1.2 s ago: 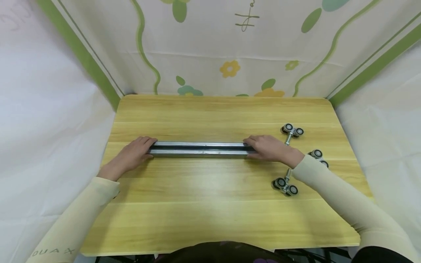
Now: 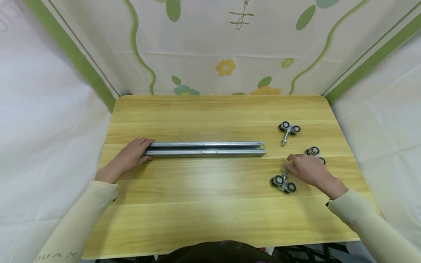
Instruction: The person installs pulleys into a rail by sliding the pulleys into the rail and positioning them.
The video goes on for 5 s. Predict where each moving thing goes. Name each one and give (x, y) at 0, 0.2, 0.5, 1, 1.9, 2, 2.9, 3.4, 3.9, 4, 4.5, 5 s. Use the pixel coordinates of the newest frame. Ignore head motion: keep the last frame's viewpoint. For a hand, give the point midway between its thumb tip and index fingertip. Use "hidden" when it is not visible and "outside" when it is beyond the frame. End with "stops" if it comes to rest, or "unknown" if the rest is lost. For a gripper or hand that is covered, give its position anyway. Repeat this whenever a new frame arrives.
four-wheel metal pulley with bolt: (284, 183) (284, 183) (283, 183) (283, 183) (282, 180) (282, 179) (279, 159) (280, 158) (279, 158) (279, 159) (279, 158) (276, 153)
right hand: (289, 165) (290, 170) (289, 173) (285, 171) (281, 163) (281, 161) (287, 154) (285, 156) (284, 158) (284, 158) (283, 157) (281, 151)

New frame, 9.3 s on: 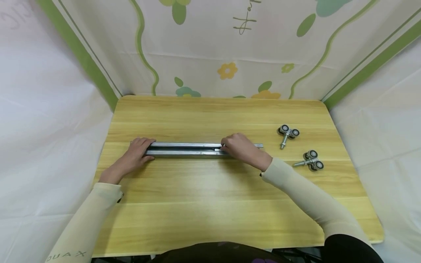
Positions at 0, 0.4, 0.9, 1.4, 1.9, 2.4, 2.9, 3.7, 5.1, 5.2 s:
four-wheel metal pulley with bolt: (220, 149) (213, 149) (207, 149) (205, 149) (208, 148) (208, 148) (208, 148) (209, 147) (207, 149) (206, 149)
right hand: (222, 149) (215, 149) (209, 149) (206, 149) (212, 148) (236, 149) (244, 151) stops

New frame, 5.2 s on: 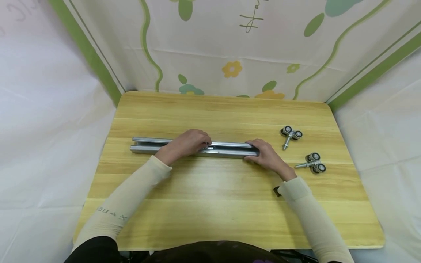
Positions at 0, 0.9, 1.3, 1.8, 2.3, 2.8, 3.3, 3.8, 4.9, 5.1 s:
four-wheel metal pulley with bolt: (208, 148) (198, 147) (193, 146) (185, 146) (178, 146) (171, 145) (164, 144) (157, 144) (146, 143) (145, 143)
left hand: (208, 147) (197, 146) (192, 145) (183, 144) (176, 144) (169, 143) (161, 142) (153, 141) (142, 141) (142, 141)

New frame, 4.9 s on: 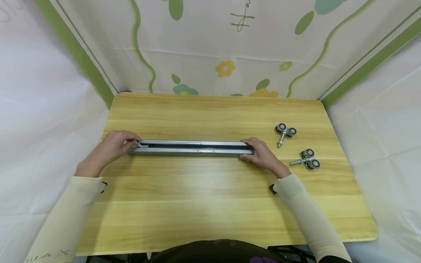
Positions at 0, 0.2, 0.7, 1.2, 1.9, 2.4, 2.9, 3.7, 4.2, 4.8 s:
four-wheel metal pulley with bolt: (307, 159) (307, 159) (307, 159) (307, 159) (307, 159) (303, 160) (298, 161) (295, 158) (297, 152) (304, 153)
right hand: (240, 150) (240, 150) (240, 150) (242, 149) (272, 151) (293, 158) (298, 163) (299, 160) (297, 154) (307, 151)

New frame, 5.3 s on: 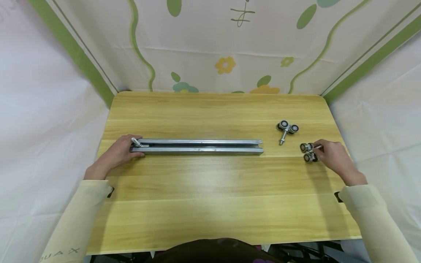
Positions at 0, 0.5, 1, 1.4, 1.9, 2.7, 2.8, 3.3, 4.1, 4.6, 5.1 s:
four-wheel metal pulley with bolt: (309, 152) (309, 151) (309, 152) (308, 152) (305, 151) (289, 151) (286, 151) (273, 149) (267, 148) stops
right hand: (317, 148) (314, 150) (314, 149) (314, 149) (310, 150) (295, 149) (292, 149) (278, 148) (269, 148) (265, 148) (265, 146)

